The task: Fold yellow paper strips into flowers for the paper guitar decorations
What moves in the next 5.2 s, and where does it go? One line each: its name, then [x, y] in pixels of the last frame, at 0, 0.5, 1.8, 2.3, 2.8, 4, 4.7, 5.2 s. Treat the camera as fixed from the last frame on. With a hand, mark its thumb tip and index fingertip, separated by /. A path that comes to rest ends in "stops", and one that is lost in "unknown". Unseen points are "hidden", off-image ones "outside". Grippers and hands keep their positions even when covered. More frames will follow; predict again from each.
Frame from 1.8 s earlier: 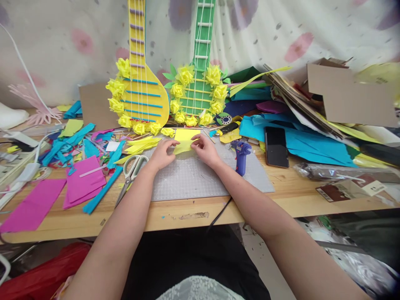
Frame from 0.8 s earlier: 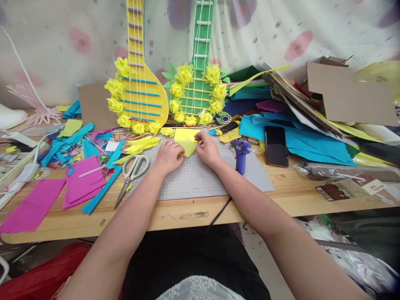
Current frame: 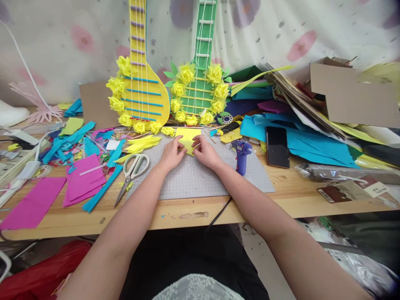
left hand: [185, 150]/[184, 137] [183, 152]/[184, 139] [175, 152]/[183, 151] [177, 143]/[176, 135] [190, 145]/[188, 139] [176, 149]/[181, 140] [184, 150]/[186, 145] [181, 152]/[183, 153]
right hand: [195, 152]/[193, 142] [192, 155]/[189, 147] [193, 154]/[186, 149] [200, 147]/[197, 140] [199, 150]/[197, 141] [195, 151]/[189, 148] [192, 151]/[186, 146] [189, 154]/[188, 153]

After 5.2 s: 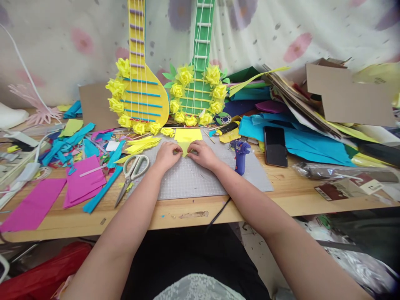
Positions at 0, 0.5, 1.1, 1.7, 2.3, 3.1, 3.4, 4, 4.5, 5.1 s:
small yellow paper sheet: [184, 149] [184, 147] [184, 148] [185, 148] [184, 148] [192, 152] [192, 151] [189, 148] stops
left hand: [180, 152]/[182, 153] [179, 153]/[180, 153] [178, 153]/[180, 153] [183, 152]/[183, 151] [174, 152]/[180, 146] [186, 156]/[192, 154] [186, 153]/[191, 146] [188, 153]/[190, 146] [187, 153]/[188, 153] [187, 152]/[186, 151]
right hand: [189, 154]/[187, 154] [188, 151]/[189, 152] [188, 150]/[189, 150] [187, 150]/[188, 146] [195, 149]/[190, 144] [198, 149]/[194, 146] [199, 151]/[194, 145] [193, 154]/[191, 146] [193, 155]/[190, 152] [193, 157]/[189, 154]

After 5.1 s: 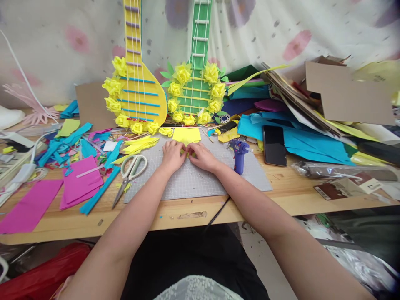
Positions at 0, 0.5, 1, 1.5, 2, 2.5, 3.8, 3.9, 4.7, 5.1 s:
left hand: [185, 152]/[185, 151] [186, 152]/[183, 152] [186, 153]/[183, 154] [186, 153]/[184, 153] [180, 152]/[182, 152] [173, 151]/[178, 146] [180, 151]/[181, 151] [179, 150]/[181, 149] [178, 148]/[178, 141] [178, 148]/[179, 143]
right hand: [191, 157]/[187, 154] [191, 154]/[188, 152] [192, 154]/[188, 148] [191, 156]/[187, 151] [192, 156]/[187, 152] [188, 156]/[186, 151] [196, 151]/[192, 146] [195, 150]/[193, 146] [194, 148]/[193, 143] [195, 148]/[193, 147]

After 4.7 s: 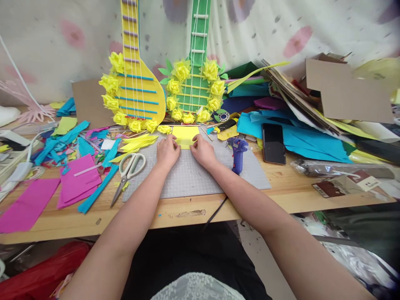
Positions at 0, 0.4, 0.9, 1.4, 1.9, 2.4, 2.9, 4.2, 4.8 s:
left hand: [177, 146]/[177, 140] [177, 147]/[178, 141] [179, 147]/[182, 148] [178, 147]/[181, 148] [174, 145]/[173, 143] [179, 139]/[181, 136] [183, 143]/[183, 142] [177, 138]/[177, 134] [181, 151]/[182, 142]
right hand: [193, 147]/[192, 141] [194, 146]/[192, 145] [193, 145]/[191, 144] [194, 148]/[191, 145] [197, 147]/[193, 142] [202, 144]/[200, 139] [202, 144]/[201, 139] [202, 141]/[201, 133] [196, 144]/[189, 136]

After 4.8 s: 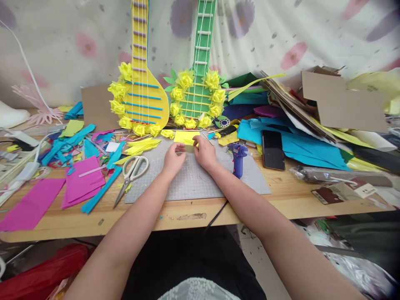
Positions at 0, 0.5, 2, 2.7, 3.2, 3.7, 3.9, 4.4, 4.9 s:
left hand: [183, 155]/[185, 146] [179, 154]/[182, 150] [182, 152]/[176, 141] [182, 151]/[184, 150] [182, 152]/[185, 152] [178, 147]/[177, 144] [182, 145]/[180, 147] [183, 149]/[182, 149] [183, 154]/[185, 153]
right hand: [198, 148]/[191, 141] [199, 153]/[193, 149] [196, 149]/[195, 146] [194, 149]/[195, 147] [198, 152]/[195, 147] [199, 148]/[196, 144] [198, 143]/[197, 144] [195, 149]/[194, 143] [197, 151]/[194, 150]

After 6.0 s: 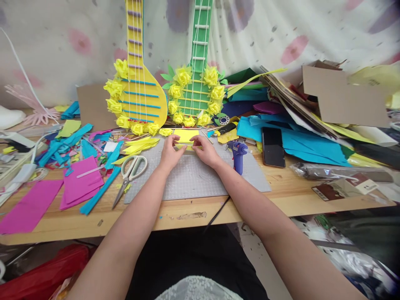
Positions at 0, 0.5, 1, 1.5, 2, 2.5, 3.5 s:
right hand: [194, 148]/[190, 142] [191, 146]/[192, 140] [189, 147]/[191, 142] [187, 147]/[191, 147] [186, 146]/[189, 148] [187, 146]/[193, 149] [186, 150]/[189, 151]

